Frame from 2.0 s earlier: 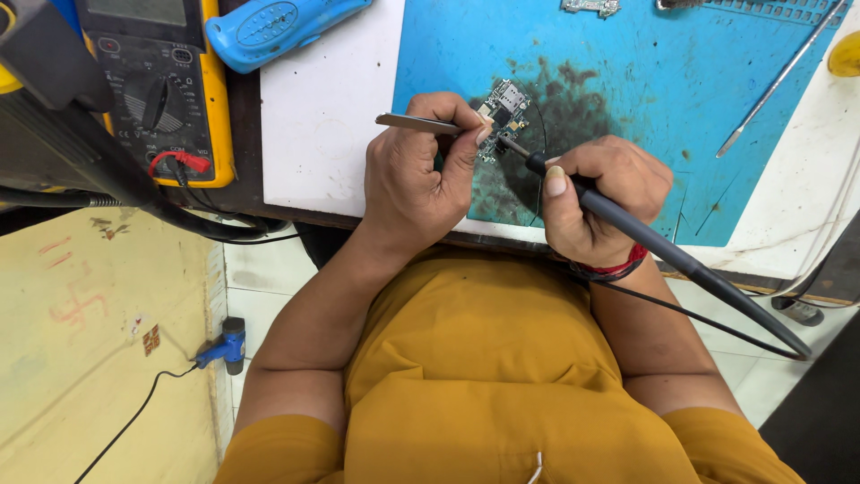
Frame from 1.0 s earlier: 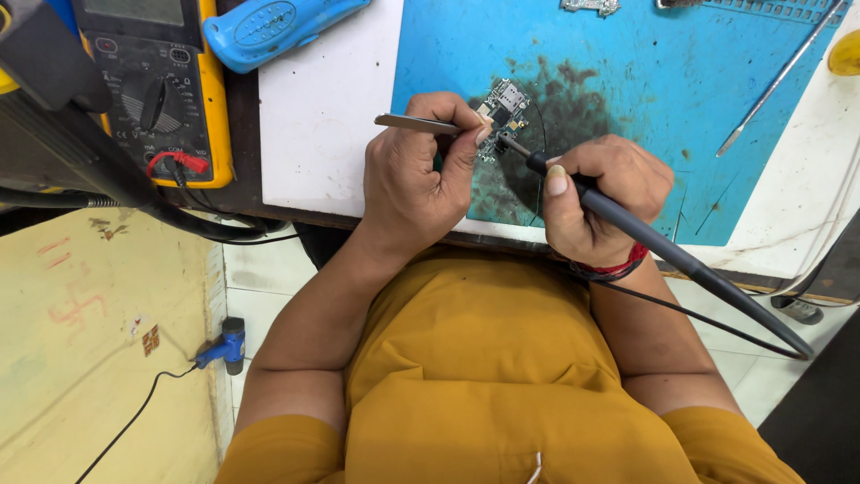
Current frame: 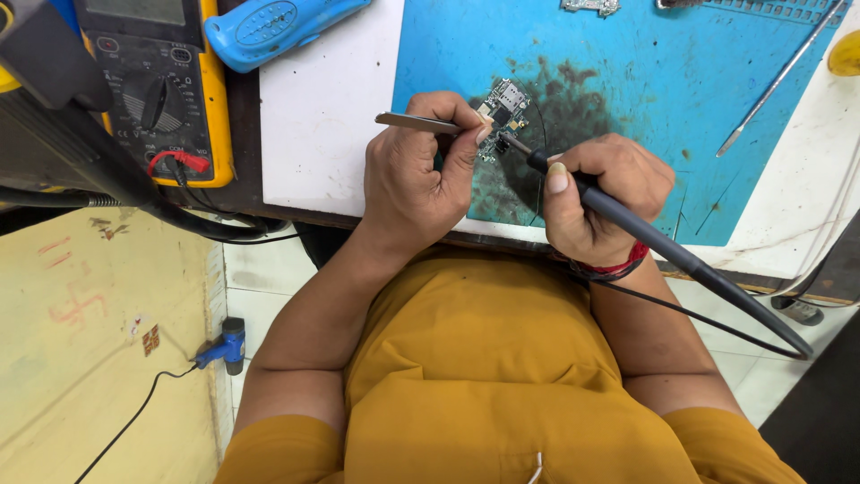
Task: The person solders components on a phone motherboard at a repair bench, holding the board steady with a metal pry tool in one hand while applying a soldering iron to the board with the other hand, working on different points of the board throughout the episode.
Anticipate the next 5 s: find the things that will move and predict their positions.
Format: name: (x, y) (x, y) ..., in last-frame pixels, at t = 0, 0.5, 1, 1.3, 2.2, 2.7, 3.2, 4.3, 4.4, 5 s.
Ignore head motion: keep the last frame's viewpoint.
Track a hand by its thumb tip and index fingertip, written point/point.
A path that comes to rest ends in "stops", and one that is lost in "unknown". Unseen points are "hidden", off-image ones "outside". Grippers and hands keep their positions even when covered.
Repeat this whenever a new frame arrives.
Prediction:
dark grey soldering iron: (609, 207) (609, 207) (583, 169) (540, 131) (551, 150) (593, 181) (600, 209) (633, 213) (609, 209) (595, 209)
metal tweezers: (431, 125) (430, 126) (410, 122) (372, 117) (377, 113) (389, 117) (410, 120) (409, 117) (417, 121) (424, 122)
left hand: (486, 124)/(471, 119) (485, 125)/(470, 119) (471, 118)/(454, 107) (435, 108)/(413, 97) (441, 106)/(420, 94) (457, 111)/(439, 106) (468, 113)/(450, 108) (469, 112)/(452, 110) (474, 117)/(459, 114) (479, 120)/(465, 117)
right hand: (557, 159)/(568, 169) (557, 157)/(569, 168) (545, 133)/(556, 115) (468, 137)/(537, 80) (526, 129)/(537, 83) (534, 156)/(562, 125) (541, 158)/(555, 160) (573, 154)/(584, 165) (555, 157)/(565, 162) (535, 152)/(549, 156)

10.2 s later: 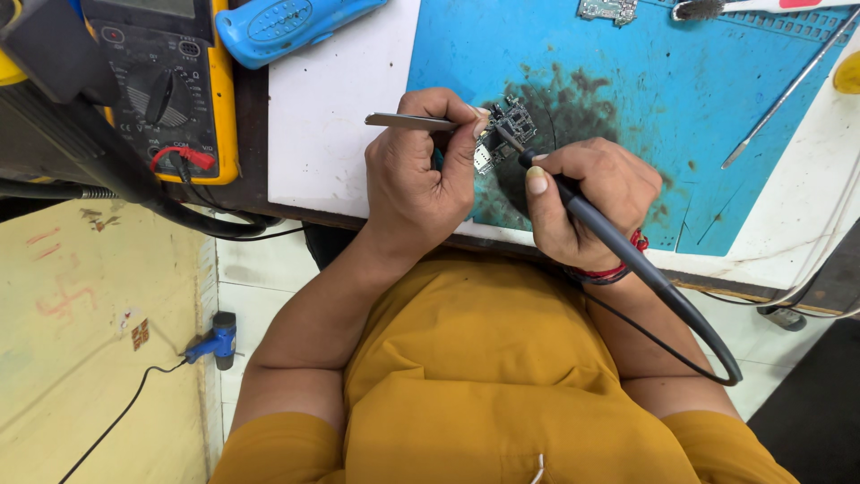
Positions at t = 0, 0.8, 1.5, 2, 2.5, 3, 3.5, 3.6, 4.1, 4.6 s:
dark grey soldering iron: (591, 218) (591, 218) (595, 199) (600, 216) stops
right hand: (538, 161)/(552, 167) (538, 160)/(552, 165) (552, 157)/(580, 147) (543, 164)/(556, 165) stops

